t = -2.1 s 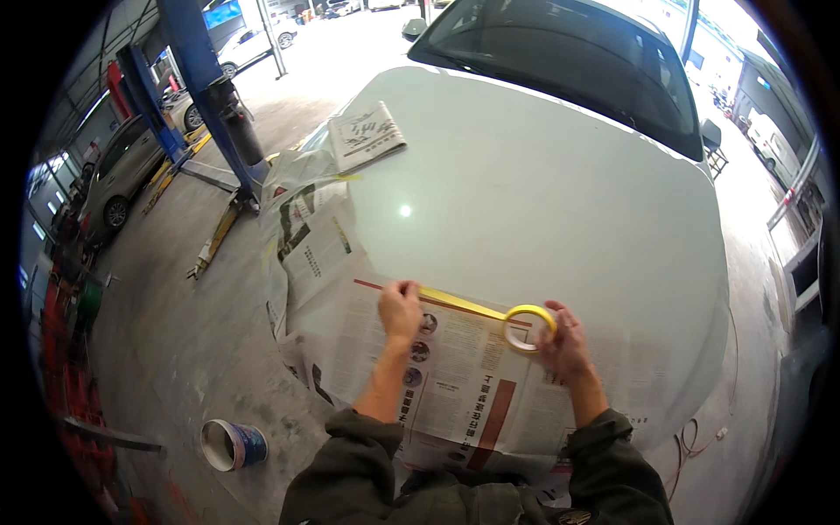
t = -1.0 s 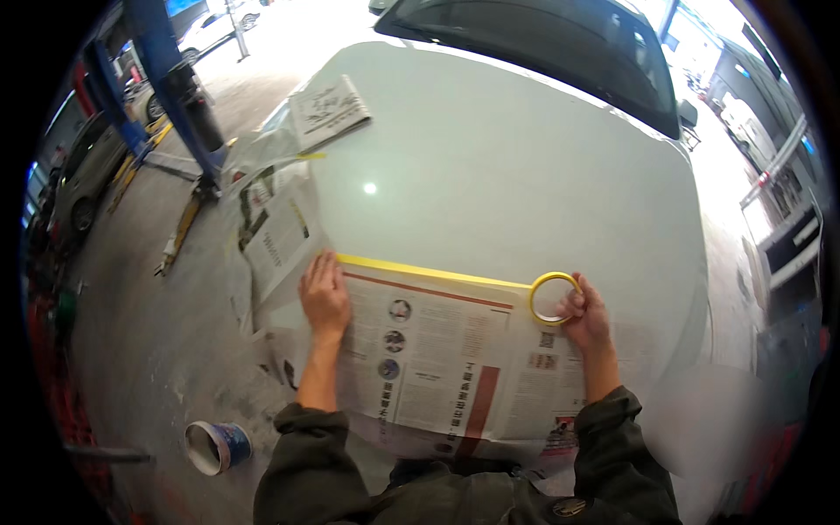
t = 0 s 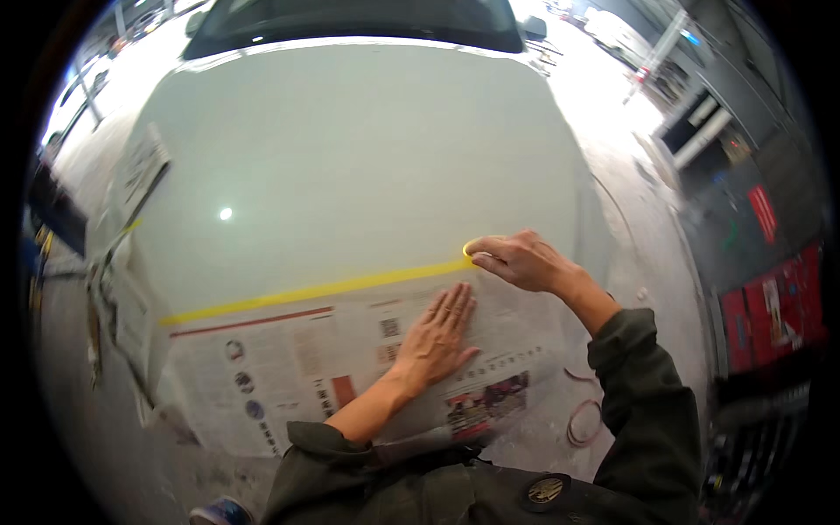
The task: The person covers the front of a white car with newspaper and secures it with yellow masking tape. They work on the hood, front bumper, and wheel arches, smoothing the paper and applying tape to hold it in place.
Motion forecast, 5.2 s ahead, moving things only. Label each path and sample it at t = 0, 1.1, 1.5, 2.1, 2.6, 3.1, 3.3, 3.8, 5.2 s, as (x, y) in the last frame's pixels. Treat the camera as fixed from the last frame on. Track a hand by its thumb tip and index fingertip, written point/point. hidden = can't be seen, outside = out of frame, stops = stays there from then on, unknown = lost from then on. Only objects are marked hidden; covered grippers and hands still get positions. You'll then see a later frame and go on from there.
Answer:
roll of yellow masking tape: (478, 251) (556, 248) (572, 248) (584, 477) hidden hidden hidden (88, 429) (72, 414)
large newspaper sheet with red banner: (367, 367) (367, 367) (367, 367) (379, 326) (427, 460) outside outside (143, 446) (123, 376)
left hand: (479, 349)/(471, 298) (534, 312)/(527, 273) (403, 312)/(391, 271) (203, 324)/(184, 308) (239, 467)/(228, 464) outside (127, 508)/(123, 506) unknown
right hand: (489, 255)/(485, 248) (532, 260)/(544, 254) (525, 249)/(541, 242) (551, 323)/(576, 323) outside unknown

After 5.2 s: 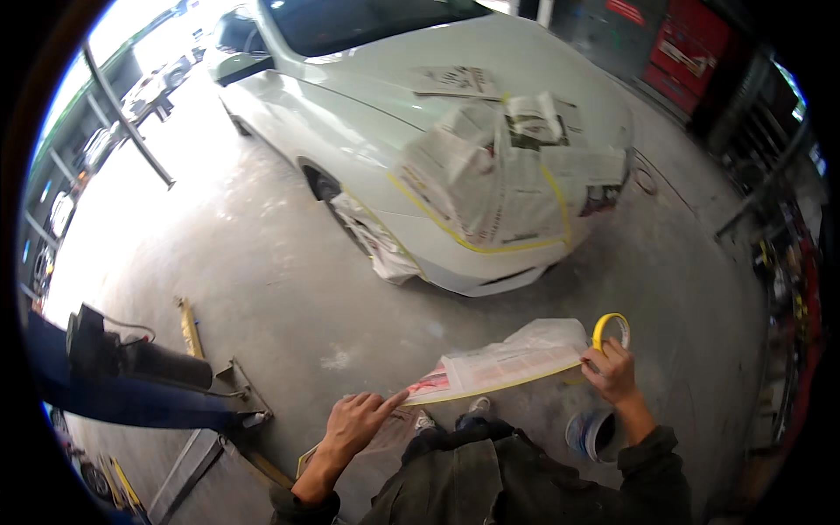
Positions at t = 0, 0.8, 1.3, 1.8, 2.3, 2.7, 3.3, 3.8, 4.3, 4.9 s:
roll of yellow masking tape: (610, 333) (620, 340) (589, 342) (554, 317) (550, 318) (555, 317) (558, 330) stops
large newspaper sheet with red banner: (479, 367) (488, 368) (476, 371) (471, 347) (467, 340) (463, 331) stops
left hand: (383, 413)/(404, 390) (391, 380)/(392, 376) (400, 356)/(400, 355) (419, 310)/(418, 308) (426, 299)/(426, 297) (428, 288)/(424, 285) (430, 287)/(424, 283) (430, 285)/(425, 281) (430, 284)/(424, 281) (437, 292)/(426, 284)
right hand: (585, 364)/(588, 359) (598, 364)/(601, 360) (569, 357)/(572, 356) (540, 329)/(542, 328) (538, 327)/(541, 327) (544, 326)/(547, 326) (548, 341)/(551, 342) stops

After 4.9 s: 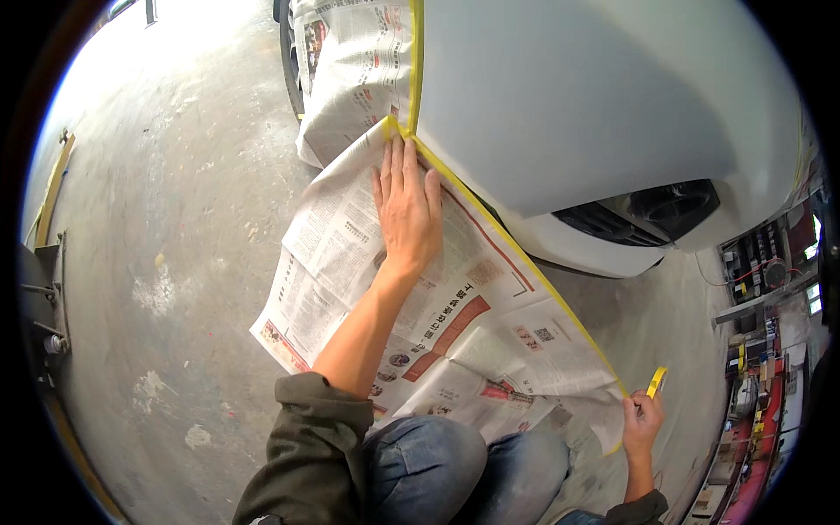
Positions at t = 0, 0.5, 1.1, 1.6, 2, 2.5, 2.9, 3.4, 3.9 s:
roll of yellow masking tape: (656, 383) (653, 386) (651, 389) (654, 383) (653, 372) (631, 370) (604, 362) (597, 350) (596, 346)
large newspaper sheet with red banner: (446, 315) (445, 316) (451, 314) (456, 318) (460, 317) (479, 329) (485, 339) (488, 345) (486, 347)
left hand: (431, 173)/(408, 141) (357, 137)/(339, 109) (407, 138)/(402, 145) (425, 163)/(414, 173) (460, 198)/(451, 207) (506, 217)/(496, 224) (529, 232)/(518, 237) (533, 241)/(522, 245) (538, 253)/(526, 256)
right hand: (626, 402)/(633, 405) (623, 406)/(631, 410) (625, 410)/(631, 413) (626, 404)/(633, 405) (629, 389)/(636, 391) (612, 381)/(616, 385) (586, 370)/(588, 373) (577, 357)/(579, 359) (577, 353)/(579, 356)

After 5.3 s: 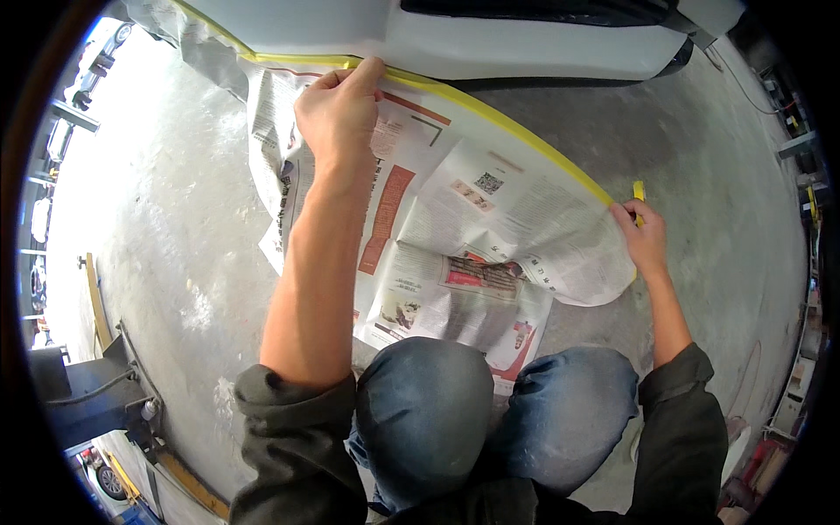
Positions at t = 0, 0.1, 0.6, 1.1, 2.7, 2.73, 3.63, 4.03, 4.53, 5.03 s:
roll of yellow masking tape: (638, 197) (639, 195) (638, 204) (639, 153) hidden hidden hidden hidden hidden hidden
large newspaper sheet with red banner: (420, 217) (418, 217) (446, 218) (456, 216) (397, 257) (398, 256) (404, 255) (424, 256) (447, 244) (454, 249)
left hand: (375, 68)/(374, 83) (349, 63)/(353, 79) (456, 103)/(452, 84) (405, 105)/(396, 98) (333, 177)/(338, 164) (337, 181)/(341, 165) (371, 193)/(375, 168) (410, 189)/(412, 166) (398, 192)/(402, 166) (411, 190)/(425, 164)
right hand: (615, 209)/(620, 215) (614, 206)/(620, 210) (609, 220)/(613, 220) (595, 166)/(604, 168) (573, 131)/(595, 134) (574, 132)/(595, 133) (562, 126)/(582, 126) (577, 138)/(592, 135) (605, 128)/(617, 126) (597, 119)/(604, 117)

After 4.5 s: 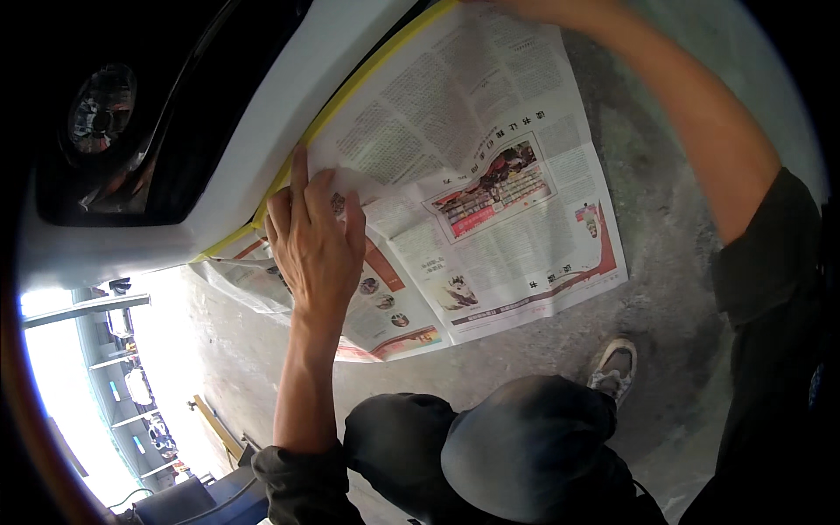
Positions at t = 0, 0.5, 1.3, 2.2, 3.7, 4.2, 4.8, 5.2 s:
roll of yellow masking tape: hidden hidden hidden hidden (507, 34) (518, 46) (413, 165) (460, 158)
large newspaper sheet with red banner: (413, 210) (423, 211) (434, 201) (452, 197) (446, 183) (395, 235) (340, 280) (340, 280)
left hand: (345, 197)/(327, 176) (355, 188)/(339, 161) (388, 152)/(373, 125) (441, 109)/(428, 71) (410, 167)/(400, 95) (348, 235)/(335, 178) (297, 257)/(289, 253) (325, 309)/(316, 290)
right hand: (470, 3)/outside (456, 2)/outside (448, 8)/(460, 3) (435, 9)/outside (439, 32)/(427, 26) (456, 75)/(444, 47) (378, 222)/(372, 201) (437, 217)/(430, 191)

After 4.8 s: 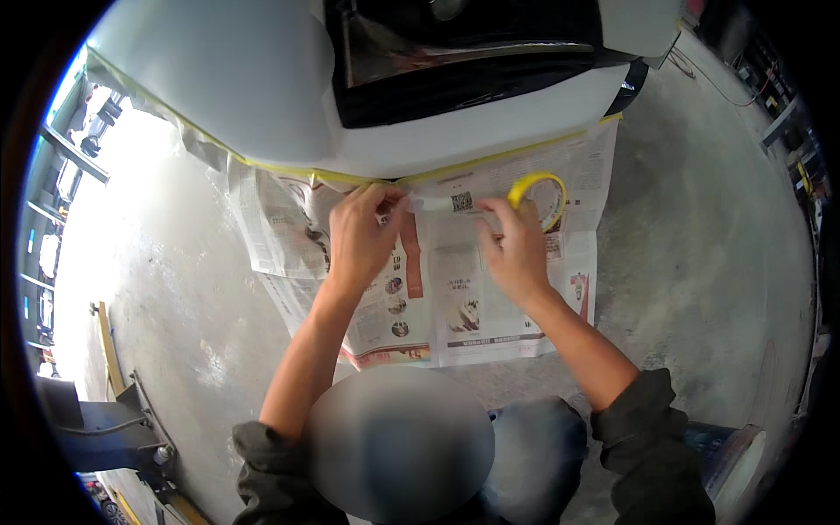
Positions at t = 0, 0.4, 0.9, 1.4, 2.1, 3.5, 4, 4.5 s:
roll of yellow masking tape: (537, 201) (540, 215) (460, 263) (509, 214) (504, 190) (503, 202) (504, 248) (531, 257)
left hand: (404, 209)/(399, 201) (342, 274)/(346, 252) (424, 277)/(424, 265) (355, 206)/(358, 215) (365, 179)/(367, 187) (374, 215)/(389, 181) (368, 202)/(363, 185) (460, 253)/(455, 228)
right hand: (485, 223)/(488, 206) (498, 245)/(502, 225) (471, 271)/(465, 229) (476, 217)/(477, 211) (482, 176)/(499, 177) (478, 182)/(496, 186) (477, 220)/(494, 231) (501, 261)/(513, 256)

